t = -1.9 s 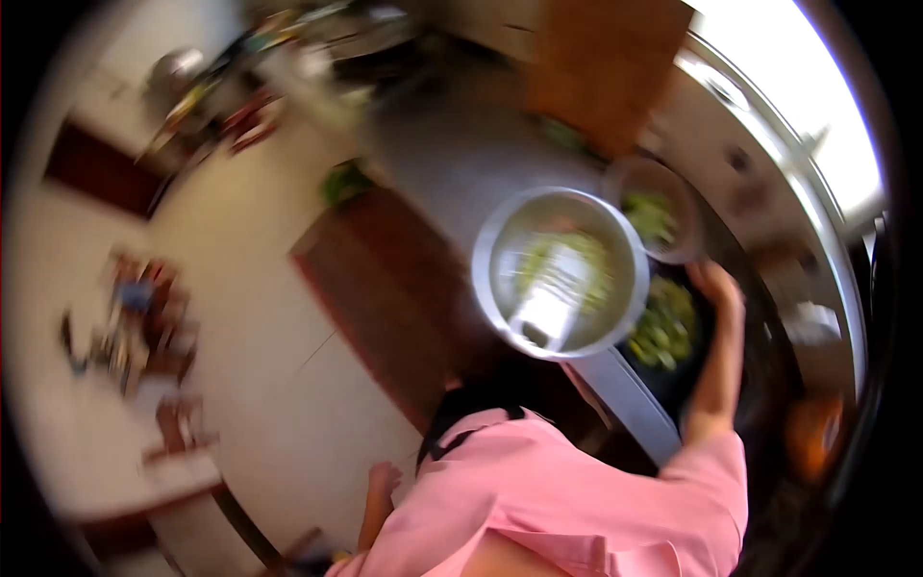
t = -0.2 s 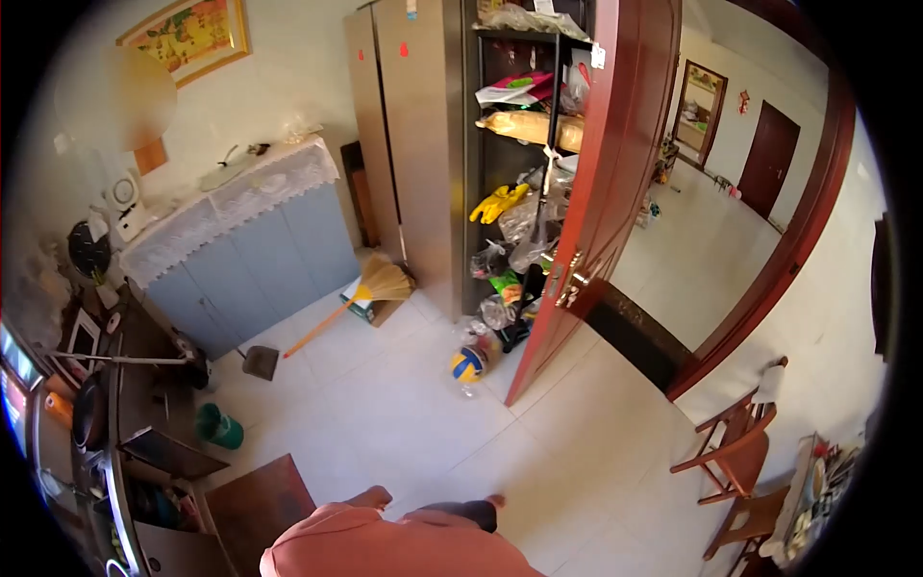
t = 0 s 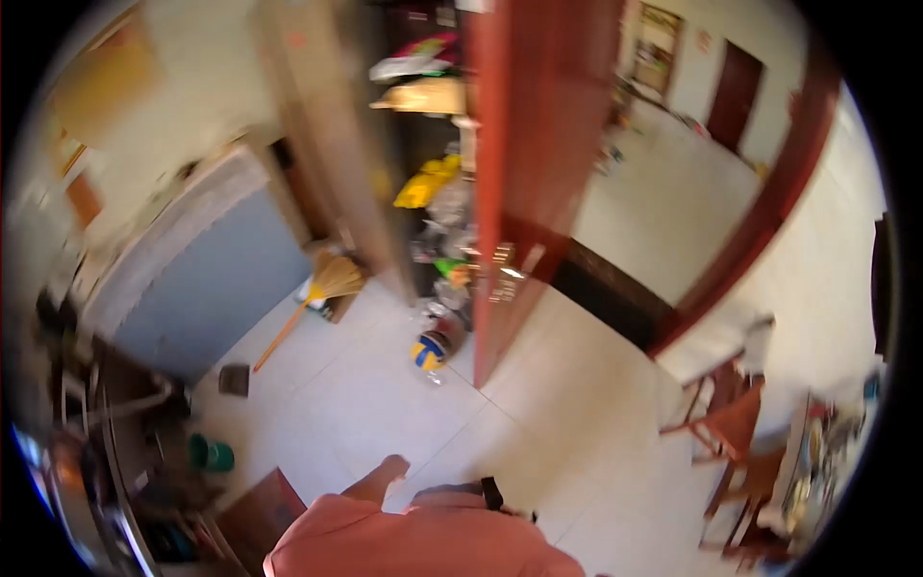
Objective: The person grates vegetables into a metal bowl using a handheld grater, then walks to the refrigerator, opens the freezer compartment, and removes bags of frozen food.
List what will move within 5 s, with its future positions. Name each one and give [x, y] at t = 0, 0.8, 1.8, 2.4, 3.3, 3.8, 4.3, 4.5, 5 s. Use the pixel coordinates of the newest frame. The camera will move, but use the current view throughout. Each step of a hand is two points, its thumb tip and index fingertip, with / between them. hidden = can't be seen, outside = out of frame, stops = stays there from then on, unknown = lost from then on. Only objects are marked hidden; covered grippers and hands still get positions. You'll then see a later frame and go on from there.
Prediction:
tall metallic freezer door: [300, 130] [300, 130] [300, 130] [300, 130] [300, 130] [300, 130] [291, 143] [296, 148] [298, 141]

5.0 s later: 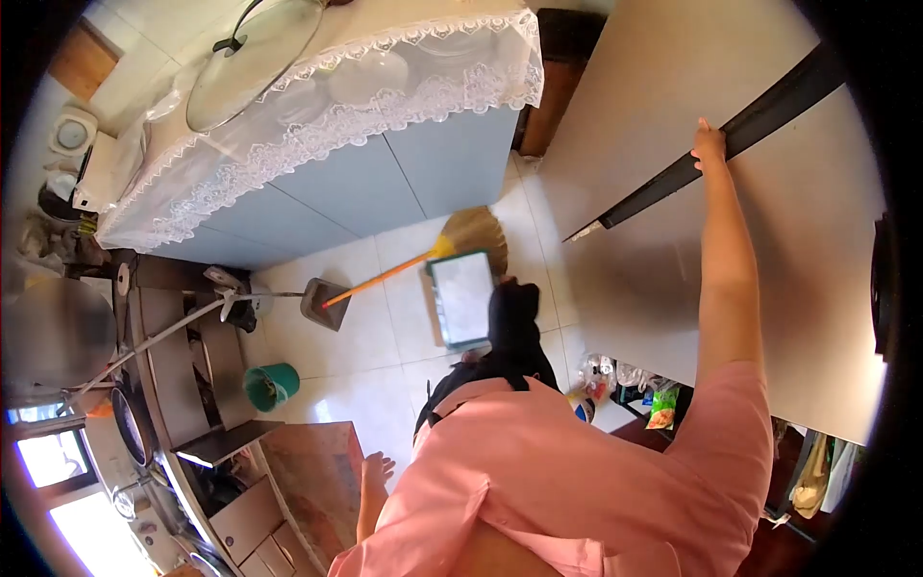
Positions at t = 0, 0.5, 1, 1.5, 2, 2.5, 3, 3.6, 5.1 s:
tall metallic freezer door: [656, 101] [659, 88] [600, 58] [530, 34] outside outside outside [497, 77] [508, 67]
clear plastic freezer drawer: hidden hidden [627, 168] [627, 168] [627, 168] [627, 168] [627, 168] [627, 168] [601, 172]
left hand: [381, 451]/[382, 451] [354, 434]/[358, 433] [450, 227]/[449, 227] [531, 84]/[519, 79] [464, 265]/[459, 259] [469, 274]/[461, 272] [462, 255]/[453, 244] [492, 157]/[489, 147] [496, 137]/[500, 131]
right hand: [698, 119]/[698, 129] [675, 116]/[683, 130] [567, 106]/[589, 81] [572, 245]/[569, 244] [540, 318]/[537, 322] [559, 351]/[556, 352] [538, 357]/[535, 357] [576, 196]/[573, 197] [585, 171]/[590, 164]

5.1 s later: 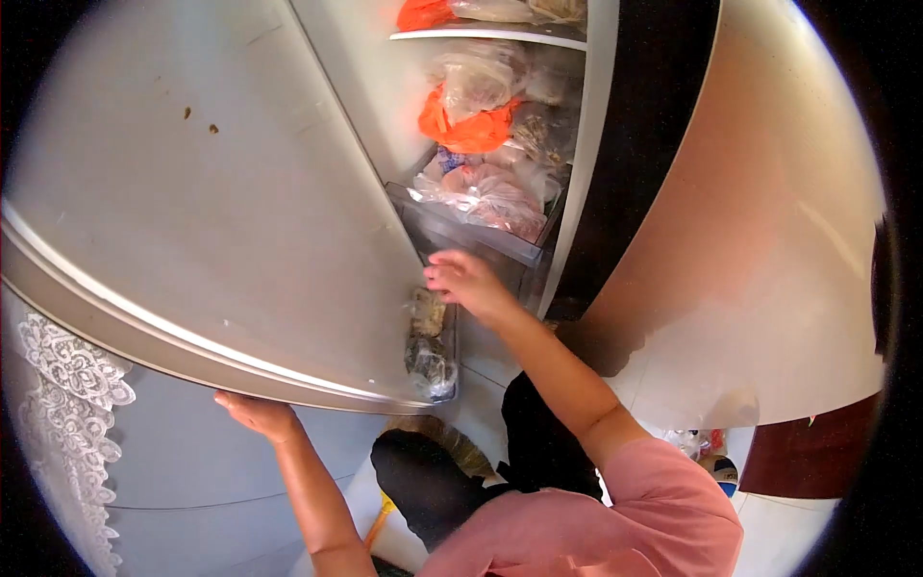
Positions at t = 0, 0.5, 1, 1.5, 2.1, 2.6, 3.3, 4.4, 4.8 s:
tall metallic freezer door: [238, 231] [250, 248] [251, 252] [263, 273] [248, 250] [243, 254] [253, 266] [237, 279] [242, 271]
knotted clear bag of red meat: [486, 198] [482, 178] [443, 203] [455, 360] [495, 438] stops
white plastic bag of pale pink meat: hidden hidden hidden [487, 192] [487, 192] [487, 192] [487, 192] [479, 178] [453, 205]
left hand: [215, 392]/[229, 365] [216, 394]/[236, 368] [216, 393]/[239, 367] [211, 397]/[235, 372] [238, 373]/[213, 366] [214, 398]/[243, 375] [219, 392]/[241, 367] stops
right hand: [436, 269]/[435, 249] [491, 139]/[498, 136] [474, 119]/[472, 130] [463, 343]/[464, 336] [450, 366]/[448, 359] [454, 187]/[468, 182] [475, 190]/[484, 179] [485, 201]/[485, 183] [477, 176]/[473, 158]

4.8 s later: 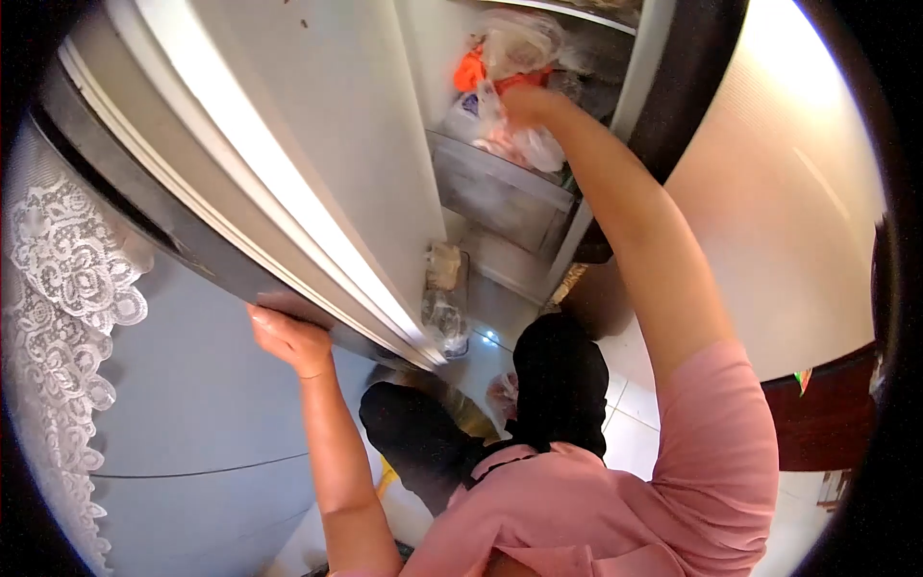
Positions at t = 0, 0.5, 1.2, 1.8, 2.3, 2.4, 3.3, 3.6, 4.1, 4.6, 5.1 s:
tall metallic freezer door: [296, 180] [291, 173] [293, 176] [285, 160] [292, 154] stops
white plastic bag of pale pink meat: [516, 140] [543, 160] [493, 104] [543, 63] [509, 342] [479, 370] [274, 370] [273, 367] [272, 366] [257, 377] [260, 367]
left hand: [254, 311]/[277, 292] [255, 311]/[258, 273] [255, 310]/[257, 274] [255, 309]/[255, 272] [492, 406]/[455, 337] [477, 412]/[453, 348] [243, 375]/[213, 363] [238, 377]/[213, 361] [233, 372]/[221, 353] [213, 376]/[208, 371] [214, 375]/[213, 370]
right hand: [515, 131]/[511, 116] [521, 159]/[525, 158] [515, 83]/[516, 78] [553, 76]/[531, 66] [517, 323]/[485, 315] [498, 364]/[471, 367] [510, 159]/[511, 151] [509, 163]/[512, 164] [500, 143]/[498, 136] [504, 371]/[503, 360] [498, 399]/[504, 385]

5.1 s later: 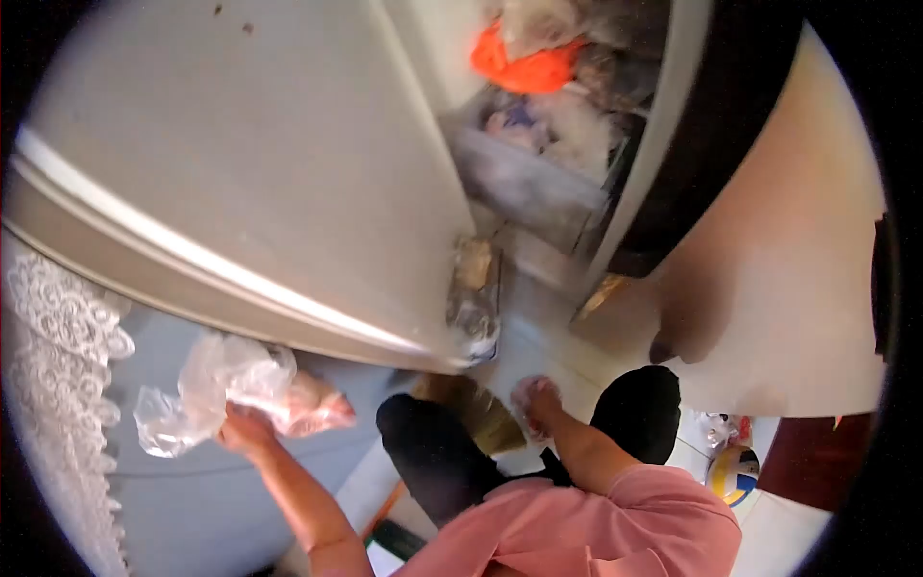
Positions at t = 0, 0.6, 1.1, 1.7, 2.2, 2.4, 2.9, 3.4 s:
clear plastic freezer drawer: [529, 189] [529, 189] [529, 189] [529, 189] [529, 189] [529, 189] [537, 164] [552, 167]
knotted clear bag of red meat: [535, 404] [503, 401] [463, 126] [506, 131] [518, 123] [558, 119] [558, 119] hidden
left hand: [211, 401]/[212, 395] [224, 400]/[207, 389] [226, 399]/[217, 380] [222, 398]/[212, 381] [228, 398]/[215, 377] [227, 399]/[216, 379] [224, 393]/[213, 376] [222, 396]/[215, 387]
right hand: [525, 407]/[533, 392] [510, 362]/[504, 362] [500, 40]/[506, 45] [544, 145]/[544, 136] [523, 139]/[523, 126] [512, 195]/[503, 191] [571, 119]/[550, 123] [528, 158]/[527, 149]

